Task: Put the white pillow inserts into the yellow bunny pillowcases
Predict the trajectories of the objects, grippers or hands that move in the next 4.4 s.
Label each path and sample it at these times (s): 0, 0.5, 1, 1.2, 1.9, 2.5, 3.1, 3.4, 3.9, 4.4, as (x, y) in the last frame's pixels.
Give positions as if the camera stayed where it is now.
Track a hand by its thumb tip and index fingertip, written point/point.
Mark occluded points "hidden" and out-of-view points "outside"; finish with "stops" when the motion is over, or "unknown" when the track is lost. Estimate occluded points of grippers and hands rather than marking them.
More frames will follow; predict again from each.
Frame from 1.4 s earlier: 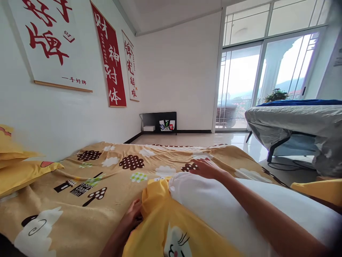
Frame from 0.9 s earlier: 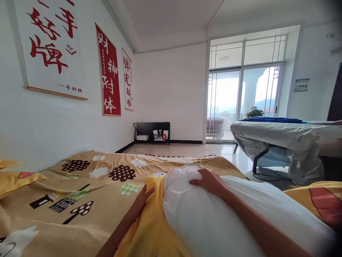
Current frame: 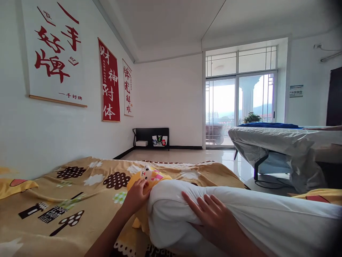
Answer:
white pillow insert: (248, 220) (240, 220) (244, 215) (249, 216) (253, 215) (263, 211) (256, 214) (249, 213) (235, 210) (255, 220)
yellow bunny pillowcase: (144, 194) (144, 191) (145, 189) (150, 179) (146, 189) (160, 183) (163, 191) (163, 196) (169, 194) (179, 195)
left hand: (151, 188)/(150, 186) (148, 191)/(153, 184) (161, 172)/(162, 168) (169, 175)/(170, 175) (164, 163)/(166, 160) (183, 181)/(185, 178) (195, 210)/(198, 211) (199, 227)/(198, 225) (144, 194)/(139, 180) (159, 184)/(155, 174)
right hand: (187, 218)/(184, 193) (163, 213)/(155, 197) (170, 194)/(163, 185) (172, 185)/(170, 183) (193, 197)/(185, 180) (197, 180)/(196, 176) (203, 172)/(195, 162) (165, 172)/(166, 166) (178, 160)/(176, 162) (194, 156)/(194, 161)

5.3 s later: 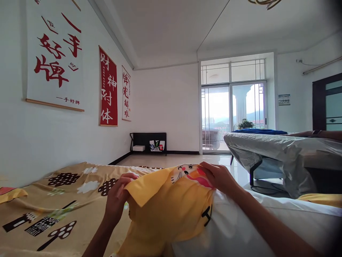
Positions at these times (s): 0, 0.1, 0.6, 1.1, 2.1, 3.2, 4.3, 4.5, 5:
white pillow insert: (243, 227) (243, 228) (244, 228) (247, 224) (220, 213) (214, 216) (210, 221) stops
yellow bunny pillowcase: (168, 206) (168, 206) (168, 202) (166, 186) (138, 201) (145, 214) (139, 223) (141, 228) (143, 225)
left hand: (133, 185)/(133, 184) (141, 190)/(138, 177) (142, 178)/(142, 177) (133, 171)/(131, 166) (163, 219)/(170, 204) (177, 249)/(176, 248) unknown
right hand: (201, 167)/(200, 172) (201, 168)/(199, 173) (198, 168)/(204, 177) (198, 151)/(206, 160) (190, 211)/(185, 195) (183, 224)/(174, 214) (169, 225)/(165, 224) (180, 239)/(168, 222) (162, 246)/(161, 245)

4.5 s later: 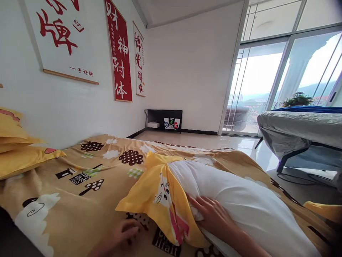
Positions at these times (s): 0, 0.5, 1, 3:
white pillow insert: (238, 206) (239, 208) (245, 209) (246, 222)
left hand: (137, 225)/(141, 225) (147, 187)/(148, 185) (138, 174)/(140, 173) unknown
right hand: (197, 214)/(185, 197) (180, 218)/(178, 216) (189, 217)/(190, 215) (214, 250)/(197, 222)

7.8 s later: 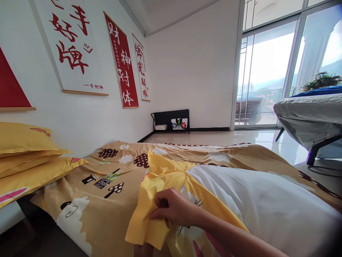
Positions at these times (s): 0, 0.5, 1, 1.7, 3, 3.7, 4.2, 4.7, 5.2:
white pillow insert: (259, 207) (258, 206) (260, 207) (259, 209) (278, 214) (291, 217) (284, 221) (278, 225) (311, 209)
yellow bunny pillowcase: (176, 207) (178, 208) (183, 212) (178, 211) (181, 205) (185, 205) (181, 214) (177, 222) (171, 179)
right hand: (151, 220)/(164, 211) (157, 212)/(160, 207) (158, 203)/(163, 199) (157, 218)/(152, 218) (254, 255)/(241, 240) (246, 224)/(244, 226) (234, 200)/(232, 201) (217, 184)/(223, 189) (250, 192)/(258, 207)

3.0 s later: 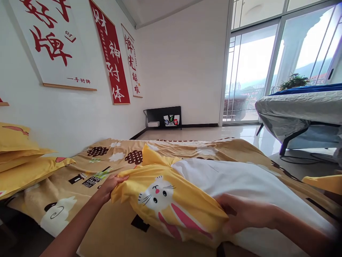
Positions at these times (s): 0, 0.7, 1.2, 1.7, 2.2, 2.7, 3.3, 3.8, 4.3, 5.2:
white pillow insert: (246, 196) (256, 198) (251, 202) (248, 206) (270, 189) (267, 201) (247, 200) (233, 193) (238, 196) (246, 198)
yellow bunny pillowcase: (166, 196) (170, 195) (167, 204) (164, 212) (159, 173) (158, 176) (159, 179) (163, 174) (161, 177) (156, 185)
left hand: (132, 180)/(130, 178) (129, 169)/(129, 172) unknown
right hand: (224, 232)/(216, 221) (220, 207)/(219, 210) (213, 188)/(211, 189) (201, 175)/(206, 180) (224, 179)/(231, 192) unknown

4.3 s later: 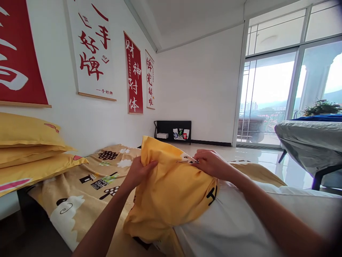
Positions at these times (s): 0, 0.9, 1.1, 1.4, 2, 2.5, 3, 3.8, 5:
white pillow insert: (251, 223) (258, 225) (257, 225) (256, 223) (266, 223) (267, 224) (268, 224) (272, 225) (270, 228)
yellow bunny pillowcase: (171, 189) (167, 195) (166, 195) (164, 194) (171, 193) (171, 194) (169, 193) stops
left hand: (158, 163)/(156, 161) (150, 160)/(148, 160) (151, 161)/(150, 158) (146, 153)/(142, 158) (141, 163)/(144, 164) (152, 176)/(151, 169) (149, 178)/(139, 176) unknown
right hand: (190, 162)/(197, 166) (172, 150)/(178, 158) (172, 148)/(177, 155) (173, 149)/(175, 154) (156, 165)/(164, 170) (157, 166)/(162, 173) (156, 169)/(163, 175) (152, 176)/(158, 182) (157, 171)/(159, 179)

